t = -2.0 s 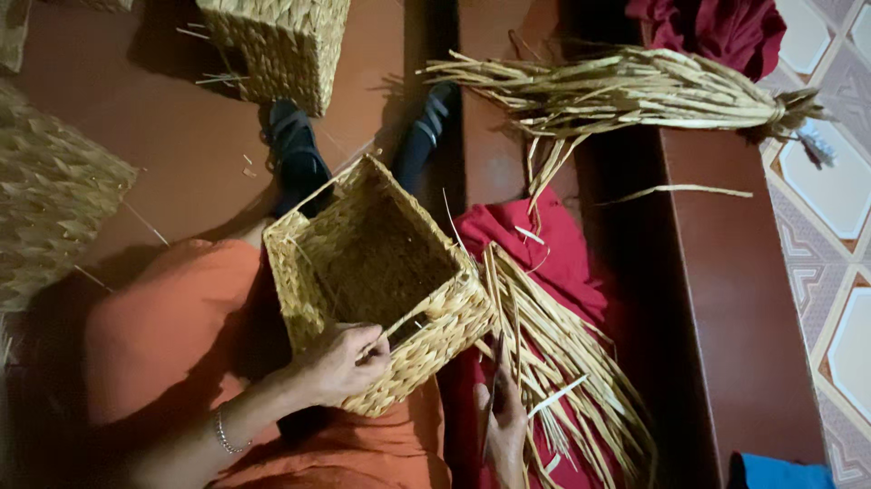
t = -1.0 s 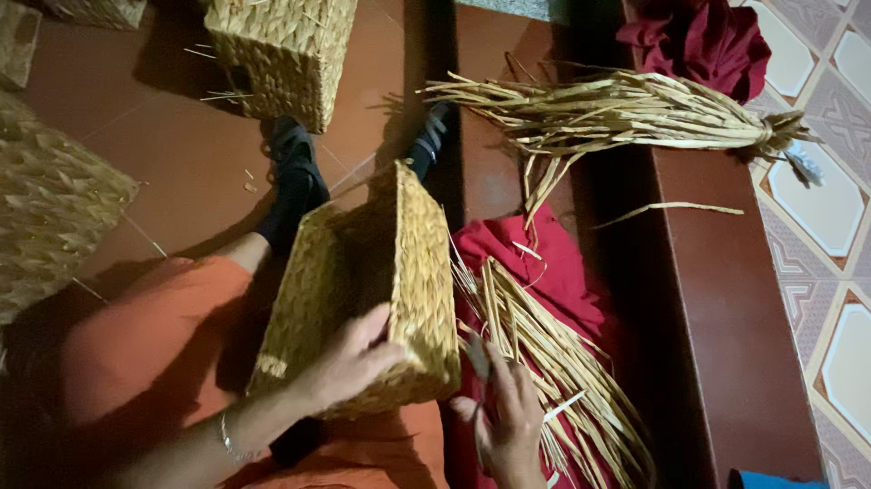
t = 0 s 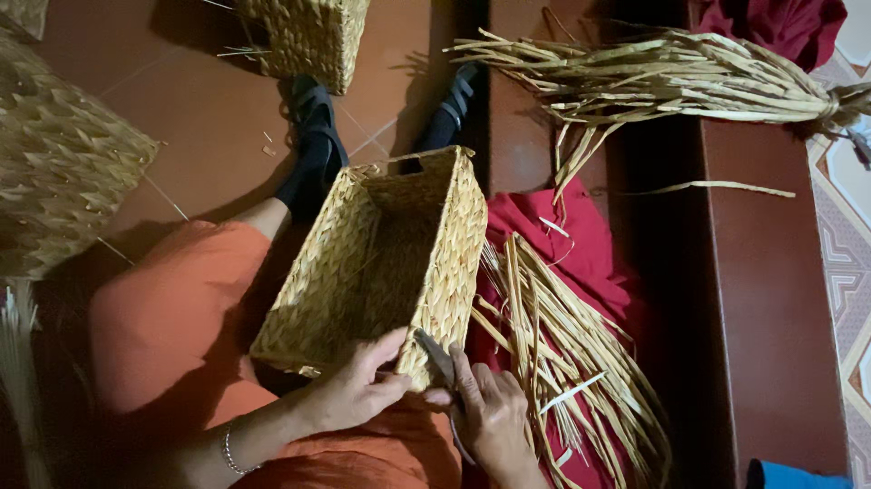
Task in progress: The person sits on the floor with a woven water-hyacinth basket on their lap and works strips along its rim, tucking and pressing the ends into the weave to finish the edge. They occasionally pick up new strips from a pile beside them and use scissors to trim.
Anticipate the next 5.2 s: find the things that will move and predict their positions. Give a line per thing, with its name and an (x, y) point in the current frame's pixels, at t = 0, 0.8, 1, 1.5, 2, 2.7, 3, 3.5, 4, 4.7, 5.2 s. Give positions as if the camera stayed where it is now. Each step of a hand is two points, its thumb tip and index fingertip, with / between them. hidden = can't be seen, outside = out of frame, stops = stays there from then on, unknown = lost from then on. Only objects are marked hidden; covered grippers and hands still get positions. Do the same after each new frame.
small woven basket with handle slots: (381, 269) (373, 273) (371, 272) (391, 247) (363, 286) (365, 304) (362, 302) (364, 298) stops
metal scissors: (446, 369) (586, 373) (580, 369) (575, 374) stops
left hand: (407, 377)/(428, 334) (369, 271)/(381, 266) (401, 236)/(397, 246) (394, 223)/(397, 209) (355, 248)/(354, 255) (382, 279)/(377, 284) (372, 294)/(376, 291) (356, 314)/(356, 315) (373, 312)/(362, 306) (376, 315)/(373, 314) (365, 304)/(365, 304)
right hand: (447, 389)/(462, 347) (570, 367)/(607, 356) (559, 350)/(589, 339) (451, 281)/(505, 239) (418, 306)/(472, 263) (414, 322)/(413, 297) (397, 335)/(385, 306) (385, 349)/(364, 315) (387, 348)/(364, 318) (389, 350)/(374, 319) (383, 339)/(365, 310)

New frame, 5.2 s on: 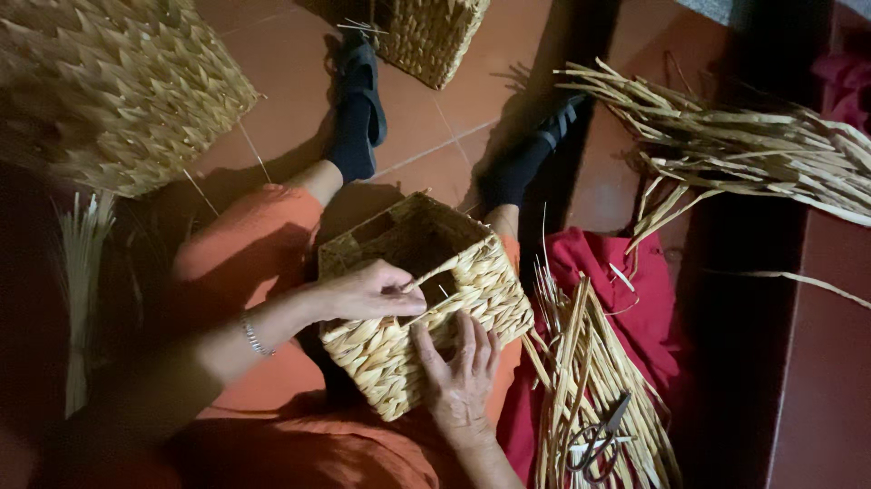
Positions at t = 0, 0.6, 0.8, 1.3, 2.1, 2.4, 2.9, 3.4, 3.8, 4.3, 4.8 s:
small woven basket with handle slots: (422, 304) (421, 300) (417, 302) (402, 311) (423, 300) stops
metal scissors: (604, 437) (604, 437) (604, 437) (605, 447) (622, 440) (546, 432) (428, 372) (425, 373) (422, 379) (421, 369) (419, 382)
left hand: (418, 312)/(416, 310) (384, 330)/(371, 327) (375, 333)/(372, 330) (345, 322)/(347, 316) (381, 337)/(388, 316) (384, 340)/(376, 338) (388, 351)/(385, 344) stops
right hand: (427, 352)/(420, 320) (436, 336)/(440, 314) (484, 374)/(484, 359) (589, 456)/(600, 452) (599, 415)/(647, 419) (508, 447)/(548, 399) (417, 405)/(448, 349) (418, 403)/(439, 353) (413, 401)/(437, 355) (419, 394)/(437, 346) (424, 405)/(437, 360)

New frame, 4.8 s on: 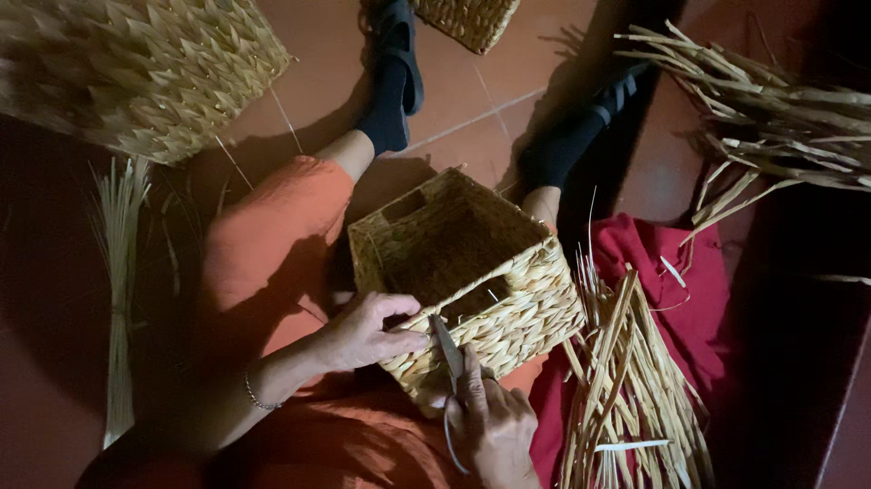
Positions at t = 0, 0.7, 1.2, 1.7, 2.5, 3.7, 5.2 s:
small woven basket with handle slots: (464, 287) (460, 288) (459, 289) (456, 279) (435, 260) (369, 258) (365, 240)
metal scissors: (456, 369) (530, 374) (514, 367) (514, 357) (529, 408) (587, 467) outside
left hand: (427, 342)/(421, 331) (419, 310)/(432, 302) (411, 304)/(418, 299) (393, 302)/(387, 305) (362, 229)/(362, 241) (330, 220)/(326, 221) (390, 292)/(392, 289)
right hand: (459, 391)/(475, 349) (493, 368)/(533, 354) (485, 364)/(530, 353) (490, 359)/(524, 340) (521, 387)/(544, 374) (564, 446)/(589, 445) (577, 414)/(581, 403)

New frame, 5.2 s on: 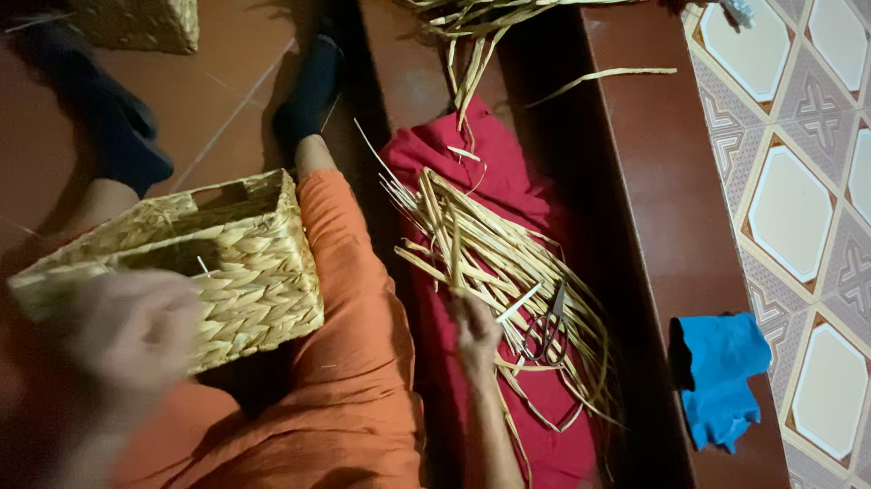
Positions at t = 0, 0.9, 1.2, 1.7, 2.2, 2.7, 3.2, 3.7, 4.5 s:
metal scissors: (550, 326) (550, 326) (550, 326) (550, 326) (550, 326) (550, 326) (550, 326) (552, 317) (391, 320)
dried water-hyacinth strip: (604, 72) (604, 72) (604, 72) (616, 94) (459, 177) (390, 264) (267, 278) (285, 267) (301, 266)
long dried water-hyacinth strip: (456, 265) (431, 221) (559, 241) (567, 251) stops
left hand: (188, 304)/(186, 300) (425, 288)/(427, 234) (411, 385)/(417, 356) (397, 321)/(397, 300) (416, 311)/(414, 280) (388, 295)/(399, 279) (320, 289)/(331, 284) (300, 270)/(316, 264) (318, 266)/(332, 258)
right hand: (455, 301)/(452, 291) (415, 333)/(411, 327) (559, 275)/(571, 264) (558, 79)/(561, 74) (482, 231)/(486, 221) (453, 335)/(445, 322) (535, 332)/(541, 327) (538, 320)/(564, 317) (412, 337)/(378, 301)

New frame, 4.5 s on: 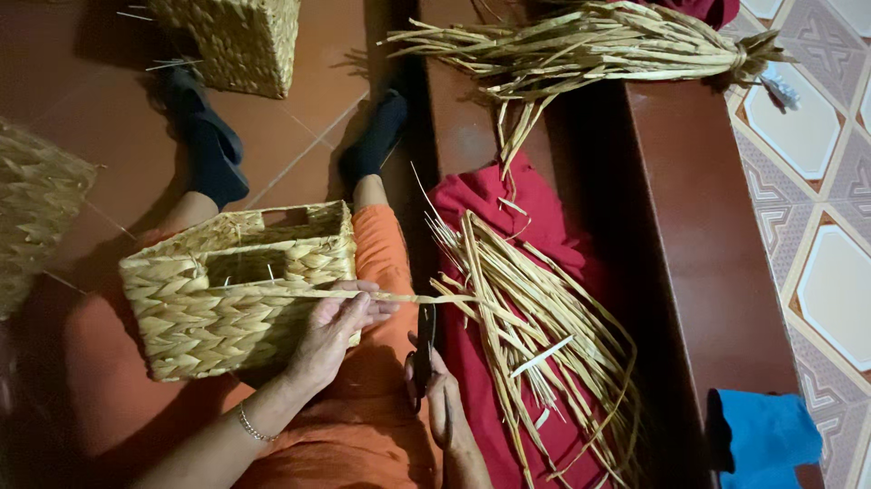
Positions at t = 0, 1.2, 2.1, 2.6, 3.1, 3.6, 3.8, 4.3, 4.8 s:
small woven basket with handle slots: (240, 291) (240, 291) (275, 279) (311, 294) (306, 299) (303, 303) stops
metal scissors: (423, 356) (544, 347) (521, 347) stops
dried water-hyacinth strip: (343, 295) (360, 302) hidden hidden (397, 263) (373, 292) (369, 290) (362, 284) (364, 284)
left hand: (362, 295)/(376, 290) (379, 327)/(358, 277) (166, 243)/(159, 225) (235, 337)/(235, 340) (334, 268)/(328, 251) (335, 270)/(333, 261) (339, 277)/(334, 267) (339, 275)/(339, 267) (336, 284)/(346, 277)
right hand: (442, 376)/(412, 337) (530, 345)/(563, 332) (396, 320)/(393, 303) (420, 257)/(411, 246) (407, 267)/(410, 248) (359, 279)/(352, 259) (350, 278)/(346, 259) (346, 275)/(343, 261) (342, 293)/(335, 268)

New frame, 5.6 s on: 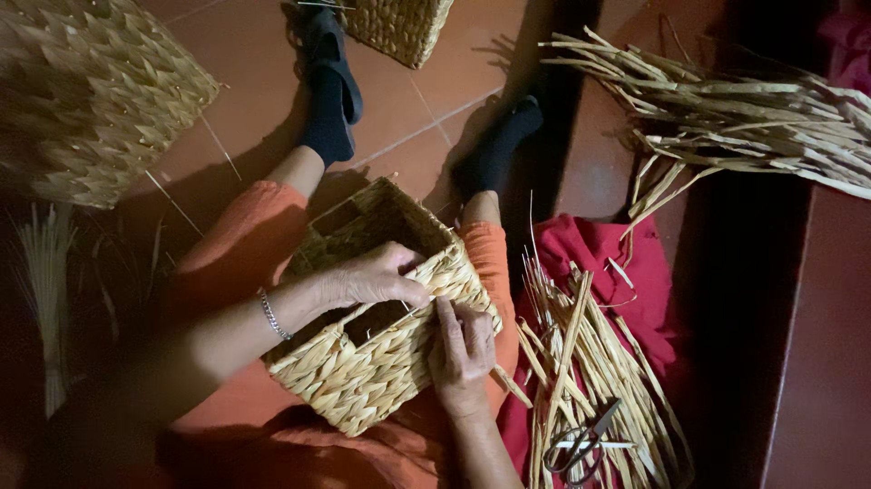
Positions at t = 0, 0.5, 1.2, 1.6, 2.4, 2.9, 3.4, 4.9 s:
dried water-hyacinth strip: (479, 352) (481, 347) (473, 327) (473, 323) (470, 330) (471, 344) (475, 337) (447, 321)
left hand: (423, 302)/(437, 289) (417, 274)/(431, 287) (434, 298)/(449, 282) (438, 302)/(452, 281) (424, 307)/(441, 300) (417, 313)/(437, 308) (429, 313)/(432, 307) (414, 298)/(433, 287)
right hand: (446, 319)/(444, 295) (453, 309)/(453, 300) (454, 306)/(462, 300) (456, 301)/(462, 299) (479, 341)/(479, 326) (491, 398)/(486, 370) (478, 369)/(479, 372) (445, 348)/(439, 319)

